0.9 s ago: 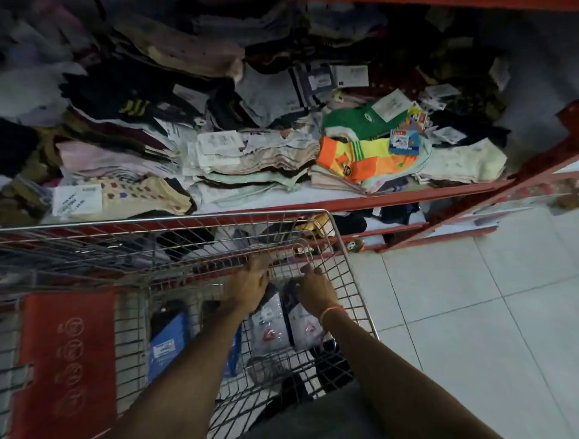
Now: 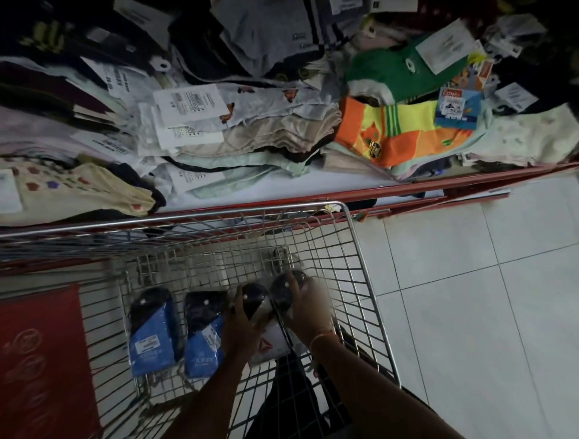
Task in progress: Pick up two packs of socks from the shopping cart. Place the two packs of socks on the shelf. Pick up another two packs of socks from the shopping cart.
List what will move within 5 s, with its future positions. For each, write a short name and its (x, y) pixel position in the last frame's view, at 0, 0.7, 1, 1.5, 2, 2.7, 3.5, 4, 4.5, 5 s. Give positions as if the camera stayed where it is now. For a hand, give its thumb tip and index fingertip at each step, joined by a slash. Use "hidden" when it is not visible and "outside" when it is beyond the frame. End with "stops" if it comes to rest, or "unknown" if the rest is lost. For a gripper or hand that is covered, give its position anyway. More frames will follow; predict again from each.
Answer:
grey and black sock pack: (262, 324) (257, 326) (251, 324) (217, 324) hidden hidden hidden hidden hidden hidden
grey and black sock pack: (297, 312) (295, 311) (291, 303) (312, 285) hidden hidden hidden hidden hidden hidden
left hand: (276, 306)/(241, 285) (282, 319)/(246, 284) (276, 315)/(235, 275) (258, 311)/(191, 225) unknown
right hand: (280, 307)/(287, 267) (276, 313)/(290, 263) (267, 307)/(282, 254) (282, 299)/(309, 205) unknown

